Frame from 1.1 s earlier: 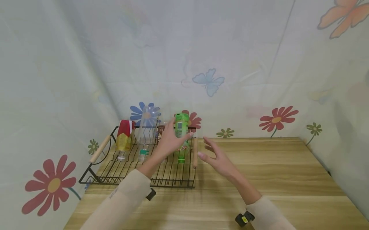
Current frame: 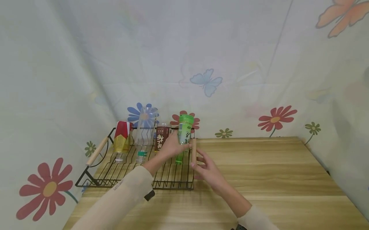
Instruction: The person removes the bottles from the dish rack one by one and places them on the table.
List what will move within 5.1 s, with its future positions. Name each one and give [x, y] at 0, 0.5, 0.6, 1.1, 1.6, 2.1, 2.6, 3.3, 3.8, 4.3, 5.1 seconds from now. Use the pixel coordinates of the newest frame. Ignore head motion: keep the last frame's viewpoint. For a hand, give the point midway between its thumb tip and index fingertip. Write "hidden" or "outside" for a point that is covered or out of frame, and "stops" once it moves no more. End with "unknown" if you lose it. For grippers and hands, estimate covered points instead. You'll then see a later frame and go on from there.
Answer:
green tea bottle: [184, 135] [185, 137] [186, 137] [186, 136] [188, 129] [199, 125] [208, 135] [209, 139] [208, 140] [209, 140] [211, 141]
left hand: [186, 136] [184, 140] [183, 140] [183, 140] [182, 132] [189, 129] [199, 136] [203, 140] [202, 140] [204, 141] [203, 137]
right hand: [190, 154] [189, 155] [189, 155] [190, 156] [209, 148] [223, 121] [208, 131] [208, 140] [207, 142] [208, 142] [215, 140]

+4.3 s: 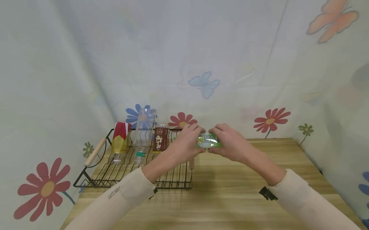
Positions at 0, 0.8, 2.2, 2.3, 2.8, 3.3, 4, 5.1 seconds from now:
green tea bottle: [206, 141] [208, 141] [269, 122] [272, 122] [282, 125] [289, 129] [300, 138] [301, 144]
left hand: [202, 141] [201, 137] [179, 172] [178, 173] [169, 156] [159, 139] [160, 140] [162, 142]
right hand: [206, 142] [212, 141] [266, 126] [269, 126] [278, 126] [282, 131] [293, 139] [296, 146]

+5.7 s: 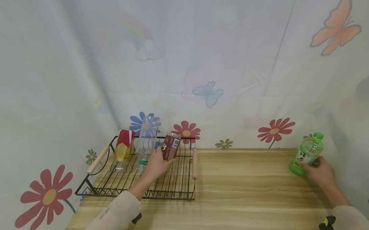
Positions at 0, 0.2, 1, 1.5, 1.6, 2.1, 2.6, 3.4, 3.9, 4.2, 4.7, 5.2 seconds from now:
brown-labeled bottle: [170, 149] [170, 149] [171, 144] [176, 141] [178, 142] [194, 150] [207, 153] [211, 158] [209, 157] [209, 157] [210, 157] [212, 158]
left hand: [166, 151] [166, 151] [167, 146] [172, 143] [174, 143] [185, 152] [198, 154] [205, 157] [203, 156] [204, 156] [204, 157] [207, 158]
right hand: [301, 158] [301, 158] [303, 160] [314, 152] [315, 149] [276, 138] [222, 148] [207, 158] [205, 156] [206, 156] [207, 158] [209, 158]

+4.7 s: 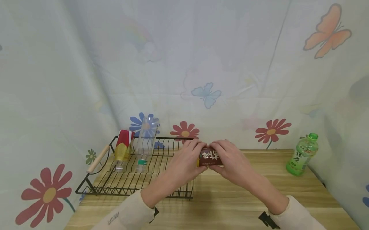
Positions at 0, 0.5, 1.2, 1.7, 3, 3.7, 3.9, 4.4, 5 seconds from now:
brown-labeled bottle: [209, 156] [211, 157] [223, 153] [253, 139] [284, 143] [281, 153] [281, 154] [278, 158] [278, 159]
left hand: [203, 156] [205, 157] [198, 152] [174, 139] [142, 140] [143, 143] stops
right hand: [205, 157] [207, 157] [220, 152] [244, 141] [278, 142] [277, 152] [277, 153] [274, 156] [274, 157]

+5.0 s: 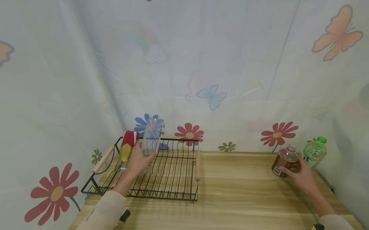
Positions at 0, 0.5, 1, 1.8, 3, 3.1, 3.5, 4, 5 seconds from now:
clear bottle with green neck band: [151, 142] [149, 141] [148, 141] [156, 136] [209, 156] [211, 156] [214, 158] [216, 162] [217, 158]
left hand: [146, 145] [146, 145] [146, 145] [153, 142] [194, 154] [196, 155] [201, 157] [203, 160] [205, 157]
right hand: [280, 160] [280, 160] [280, 162] [297, 150] [227, 152] [223, 155] [216, 158] [216, 160] [216, 157]

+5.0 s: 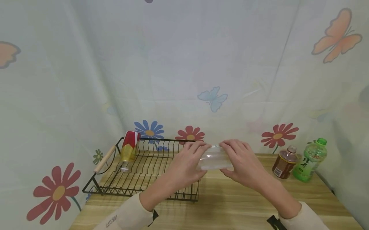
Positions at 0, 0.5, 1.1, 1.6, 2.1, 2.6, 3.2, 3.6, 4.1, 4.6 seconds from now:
clear bottle with green neck band: [214, 158] [218, 157] [238, 146] [254, 141] [261, 145] [262, 152] [263, 157] stops
left hand: [205, 157] [202, 156] [161, 136] [138, 134] [129, 139] [129, 144] [127, 150] [126, 151] [127, 150] [129, 148]
right hand: [216, 157] [222, 155] [240, 148] [251, 146] [257, 150] [258, 156] [258, 161] stops

